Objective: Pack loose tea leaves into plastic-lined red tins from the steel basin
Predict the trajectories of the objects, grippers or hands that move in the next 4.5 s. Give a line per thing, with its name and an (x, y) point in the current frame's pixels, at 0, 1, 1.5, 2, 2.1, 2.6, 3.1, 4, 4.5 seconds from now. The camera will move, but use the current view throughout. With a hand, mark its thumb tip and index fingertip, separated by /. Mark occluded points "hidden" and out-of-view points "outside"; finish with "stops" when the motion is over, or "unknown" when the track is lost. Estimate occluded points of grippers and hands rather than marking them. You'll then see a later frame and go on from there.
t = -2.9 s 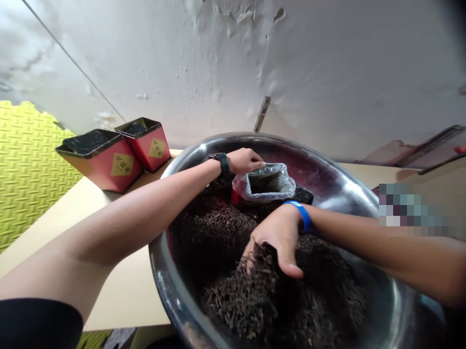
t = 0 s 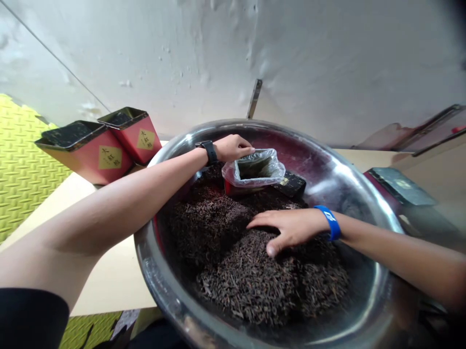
handful of dark loose tea leaves: hidden hidden (236, 281) (252, 212) (263, 176) hidden hidden hidden hidden
left hand: (254, 152)/(253, 155) (252, 140)/(247, 154) unknown
right hand: (269, 256)/(247, 227) (234, 189)/(232, 188) (249, 329)/(216, 273) (246, 228)/(237, 221) (250, 188)/(244, 182) (240, 207)/(234, 200) (248, 284)/(233, 247) (231, 209)/(229, 203) (234, 252)/(232, 225)

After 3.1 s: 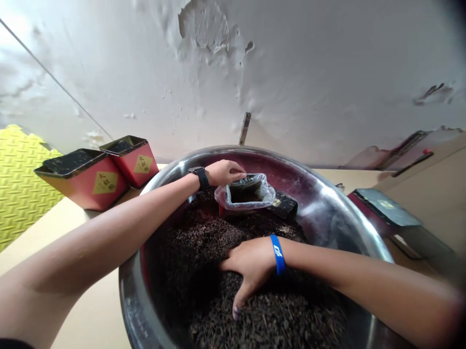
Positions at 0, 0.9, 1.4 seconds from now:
right hand: (238, 324)/(225, 277) (220, 235)/(219, 228) (225, 284)/(225, 251)

